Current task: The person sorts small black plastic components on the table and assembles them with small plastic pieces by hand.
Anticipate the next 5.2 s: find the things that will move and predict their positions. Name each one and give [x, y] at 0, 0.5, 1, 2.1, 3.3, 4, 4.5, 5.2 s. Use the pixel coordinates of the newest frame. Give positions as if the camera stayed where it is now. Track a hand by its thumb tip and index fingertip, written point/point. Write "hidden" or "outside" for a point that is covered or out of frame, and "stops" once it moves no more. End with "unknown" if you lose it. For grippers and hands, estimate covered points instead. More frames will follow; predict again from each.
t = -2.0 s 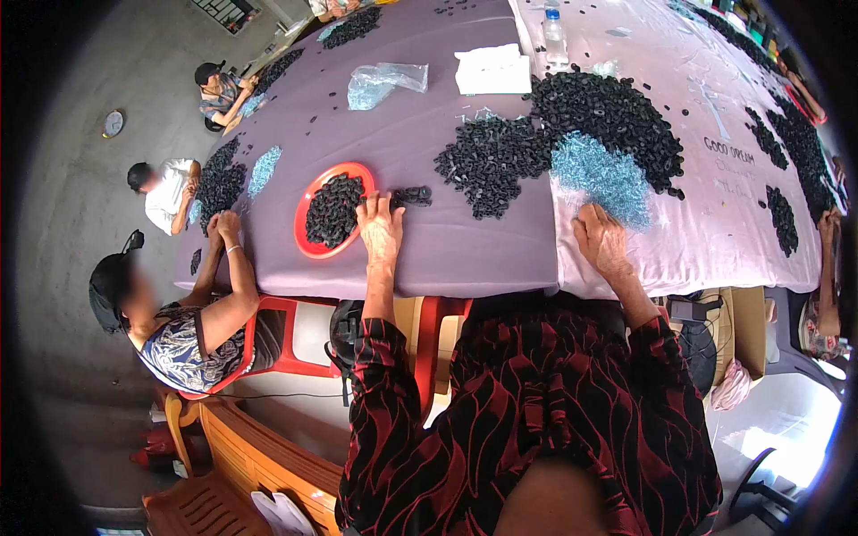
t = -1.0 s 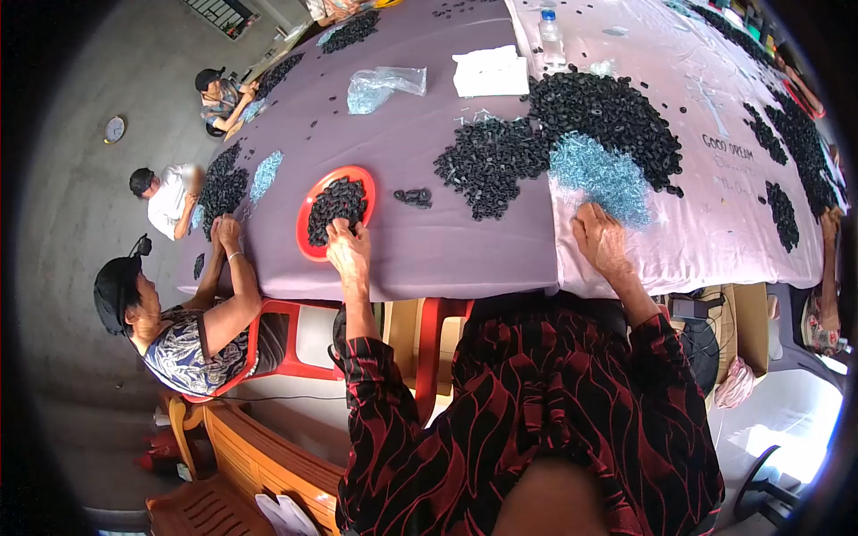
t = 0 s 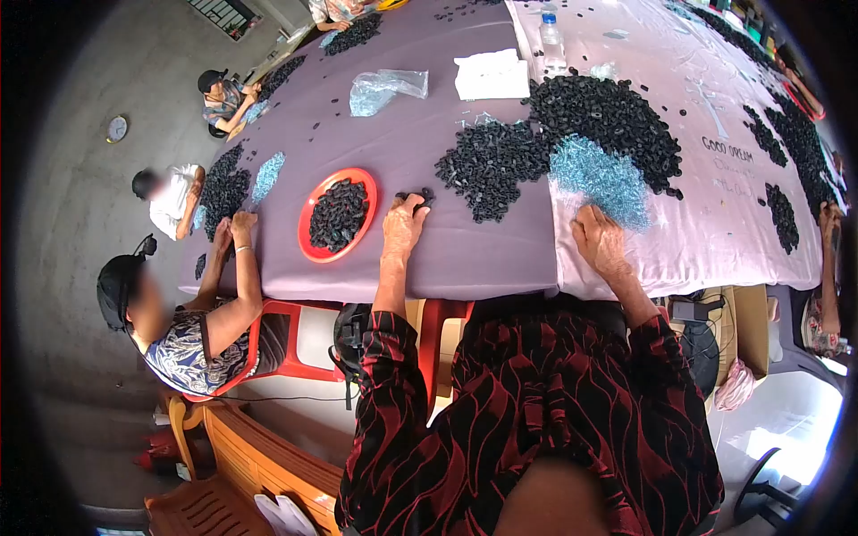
red plastic bowl: [338, 214] [338, 214] [338, 214] [338, 214] [338, 214] [336, 216] [355, 224] [368, 225]
bunch of black plastic parts: [412, 205] [352, 223] hidden hidden hidden hidden hidden hidden
bunch of black plastic parts: [426, 194] [426, 194] [426, 194] [404, 218] hidden hidden hidden hidden
small black plastic part: hidden [402, 197] [402, 197] [402, 197] [397, 216] hidden hidden hidden
left hand: [426, 210]/[420, 201] [362, 223]/[356, 219] [383, 217]/[381, 201] [411, 219]/[400, 213] [408, 220]/[398, 221] [369, 234]/[355, 227] [391, 241]/[379, 243] [372, 229]/[368, 224]

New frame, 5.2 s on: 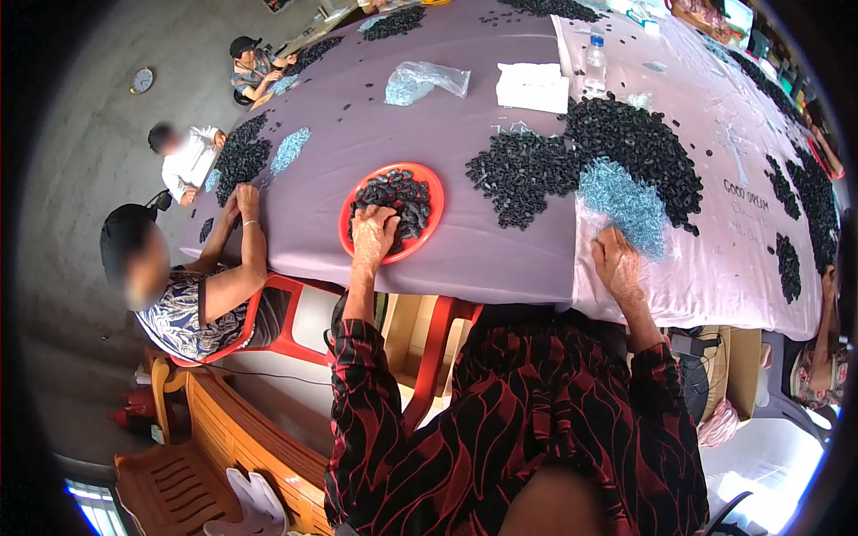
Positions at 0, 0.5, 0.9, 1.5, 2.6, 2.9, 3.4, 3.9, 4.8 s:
left hand: [396, 217]/[392, 211] [474, 204]/[474, 194] [497, 217]/[499, 204] [500, 222]/[496, 217] [502, 218]/[491, 213] [494, 218]/[492, 210] [489, 216]/[485, 210] [484, 216]/[487, 209] [492, 215]/[482, 215]

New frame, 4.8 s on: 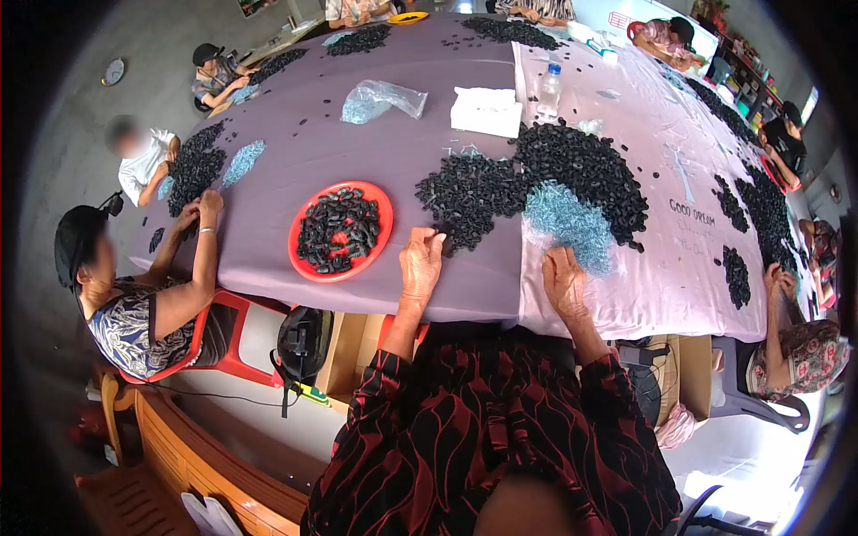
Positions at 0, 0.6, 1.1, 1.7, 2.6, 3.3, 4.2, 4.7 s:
small black plastic shell: [438, 234] [504, 278] [511, 279] hidden hidden hidden hidden hidden
left hand: [441, 235]/[431, 235] [505, 278]/[505, 278] [494, 268]/[493, 267] [472, 261]/[467, 259] [465, 277]/[465, 261] [471, 274]/[466, 265] [450, 184]/[453, 175] [454, 190]/[452, 179]
right hand: [549, 258]/[550, 257] [514, 286]/[509, 273] [518, 285]/[518, 275] [581, 146]/[581, 148] [572, 96]/[575, 97] [483, 282]/[476, 280] [484, 303]/[483, 295] [481, 298]/[481, 287]

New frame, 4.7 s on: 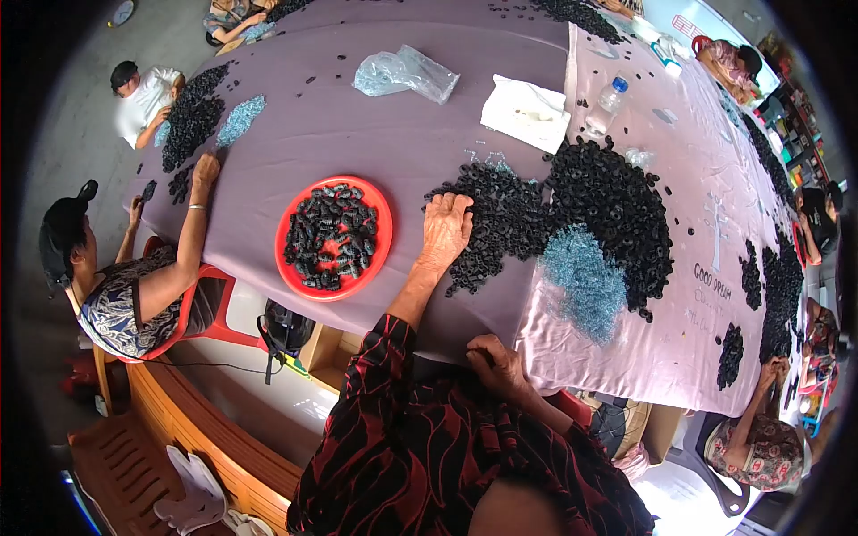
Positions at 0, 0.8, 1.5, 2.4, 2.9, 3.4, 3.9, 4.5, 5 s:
small black plastic shell: hidden [469, 218] [491, 315] [485, 317] [486, 322] [492, 329] [493, 330] [494, 340] [495, 344]
left hand: [469, 214]/[468, 203] [465, 219]/[466, 209] [489, 318]/[491, 313] [481, 321]/[482, 311] [487, 327]/[485, 319] [489, 331]/[488, 326] [492, 337]/[492, 333] [492, 347]/[497, 340] [491, 351]/[501, 342]
right hand: [471, 356]/[474, 347] [472, 355]/[475, 347] [508, 312]/[510, 305] [505, 319]/[505, 312] [498, 320]/[498, 314] [501, 324]/[504, 319] [502, 330]/[500, 329] [525, 313]/[519, 311] [485, 301]/[478, 298]

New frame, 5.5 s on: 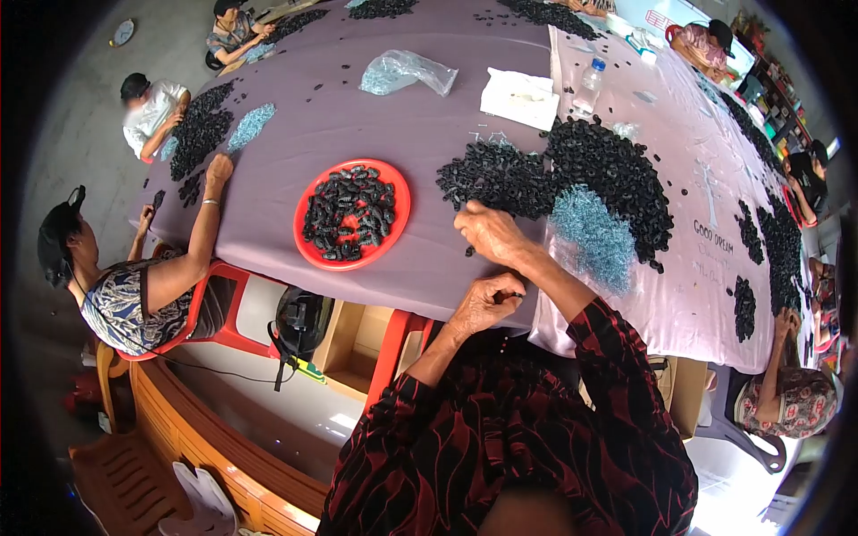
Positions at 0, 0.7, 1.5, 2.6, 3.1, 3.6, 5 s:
small black plastic shell: [516, 295] [519, 292] [519, 292] [513, 280] stops
left hand: [515, 301]/[522, 294] [518, 299]/[522, 288] [522, 298]/[511, 291] [514, 289]/[512, 278] [511, 287]/[509, 273] [514, 286]/[510, 276] [514, 287]/[517, 275]
right hand: [469, 232]/[467, 230] [455, 221]/[459, 216] [491, 213]/[497, 210] [520, 261]/[514, 254] [519, 266]/[515, 258] [522, 269]/[516, 262] unknown

